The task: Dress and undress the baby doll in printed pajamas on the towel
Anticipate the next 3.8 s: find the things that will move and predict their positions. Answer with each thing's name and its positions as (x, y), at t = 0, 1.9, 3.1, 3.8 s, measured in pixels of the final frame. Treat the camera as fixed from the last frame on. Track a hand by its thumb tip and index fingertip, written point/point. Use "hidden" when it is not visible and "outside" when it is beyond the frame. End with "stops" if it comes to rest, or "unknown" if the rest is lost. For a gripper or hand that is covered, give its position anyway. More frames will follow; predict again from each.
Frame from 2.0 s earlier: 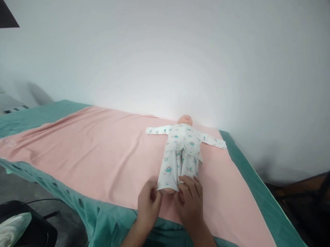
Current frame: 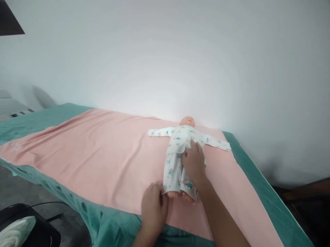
printed pajama pants: (178, 173) (186, 168) (185, 164) (185, 164)
left hand: (161, 193)/(164, 193) (174, 130)/(176, 132) (182, 147)/(187, 147) (167, 138)/(168, 145)
right hand: (185, 151)/(183, 154) (202, 132)/(198, 134) (192, 146)/(188, 144) (190, 123)/(190, 126)

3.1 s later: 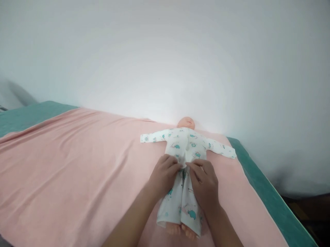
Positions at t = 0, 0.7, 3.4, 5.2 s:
left hand: (178, 167)/(185, 166) (158, 151)/(160, 160) unknown
right hand: (192, 166)/(186, 163) (189, 129)/(189, 133) unknown

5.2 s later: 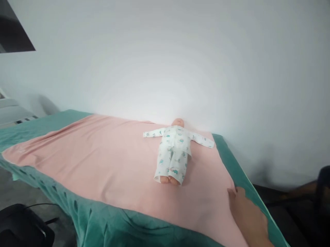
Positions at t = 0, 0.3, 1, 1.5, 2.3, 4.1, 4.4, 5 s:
printed pajama top: (176, 139) (176, 139) (176, 139) (176, 139) (177, 142) (178, 139) (179, 139) (195, 151)
cream baby garment: hidden hidden (182, 171) (220, 185) (214, 170) stops
right hand: (232, 189)/(235, 196) (239, 193)/(238, 187) (182, 159)/(184, 145) (223, 193)/(222, 173) (180, 126)/(179, 127) (185, 125)/(184, 126) (184, 126)/(184, 129) (189, 135)/(187, 130)

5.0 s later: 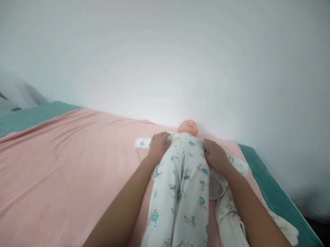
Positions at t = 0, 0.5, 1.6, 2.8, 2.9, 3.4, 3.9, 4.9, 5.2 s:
printed pajama top: (214, 178) (212, 167) (157, 159) (215, 174) (219, 175) (217, 176) (217, 172) (218, 171) (220, 174)
left hand: (169, 141)/(171, 135) (154, 139)/(155, 135) (151, 138)/(155, 134) (157, 145)/(159, 134) (160, 145)/(164, 135) (212, 154)/(210, 153) (212, 146)/(211, 142) (195, 137)/(194, 139) (179, 139)/(178, 133)
right hand: (204, 151)/(202, 141) (218, 150)/(215, 139) (168, 140)/(168, 136) (213, 156)/(212, 147) (217, 155)/(214, 147) (219, 155)/(216, 149) (230, 155)/(225, 147) (238, 151)/(237, 147) (194, 148)/(196, 138)

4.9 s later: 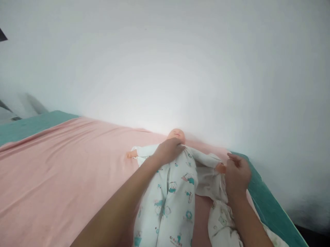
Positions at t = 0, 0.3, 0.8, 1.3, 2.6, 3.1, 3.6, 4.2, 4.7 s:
printed pajama pants: (166, 202) (166, 202) (167, 214) (162, 234) (164, 211) (161, 228) outside outside hidden
left hand: (185, 146)/(185, 147) (170, 147)/(170, 141) (171, 152)/(173, 149) (165, 163)/(161, 176) (152, 176)/(148, 179) (149, 216)/(147, 204) (137, 236)/(145, 226) unknown
right hand: (227, 159)/(227, 155) (183, 157)/(186, 146) (179, 166)/(180, 149) (172, 175)/(174, 179) (179, 194)/(190, 201) (176, 208)/(179, 210) outside outside unknown

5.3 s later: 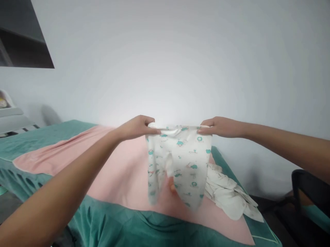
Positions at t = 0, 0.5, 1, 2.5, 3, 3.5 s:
baby doll: (174, 161) (174, 161) (174, 161) (151, 138) (138, 142) (139, 144)
printed pajama top: (195, 155) (195, 155) (195, 155) (195, 155) (195, 155) (170, 153)
printed pajama pants: (178, 159) (159, 159) (157, 170) (157, 177) stops
left hand: (162, 133)/(149, 131) (164, 123)/(164, 118) (148, 155)/(149, 149) (147, 139)/(149, 140) (130, 142)/(134, 146) unknown
right hand: (196, 131)/(206, 136) (155, 132)/(154, 127) unknown

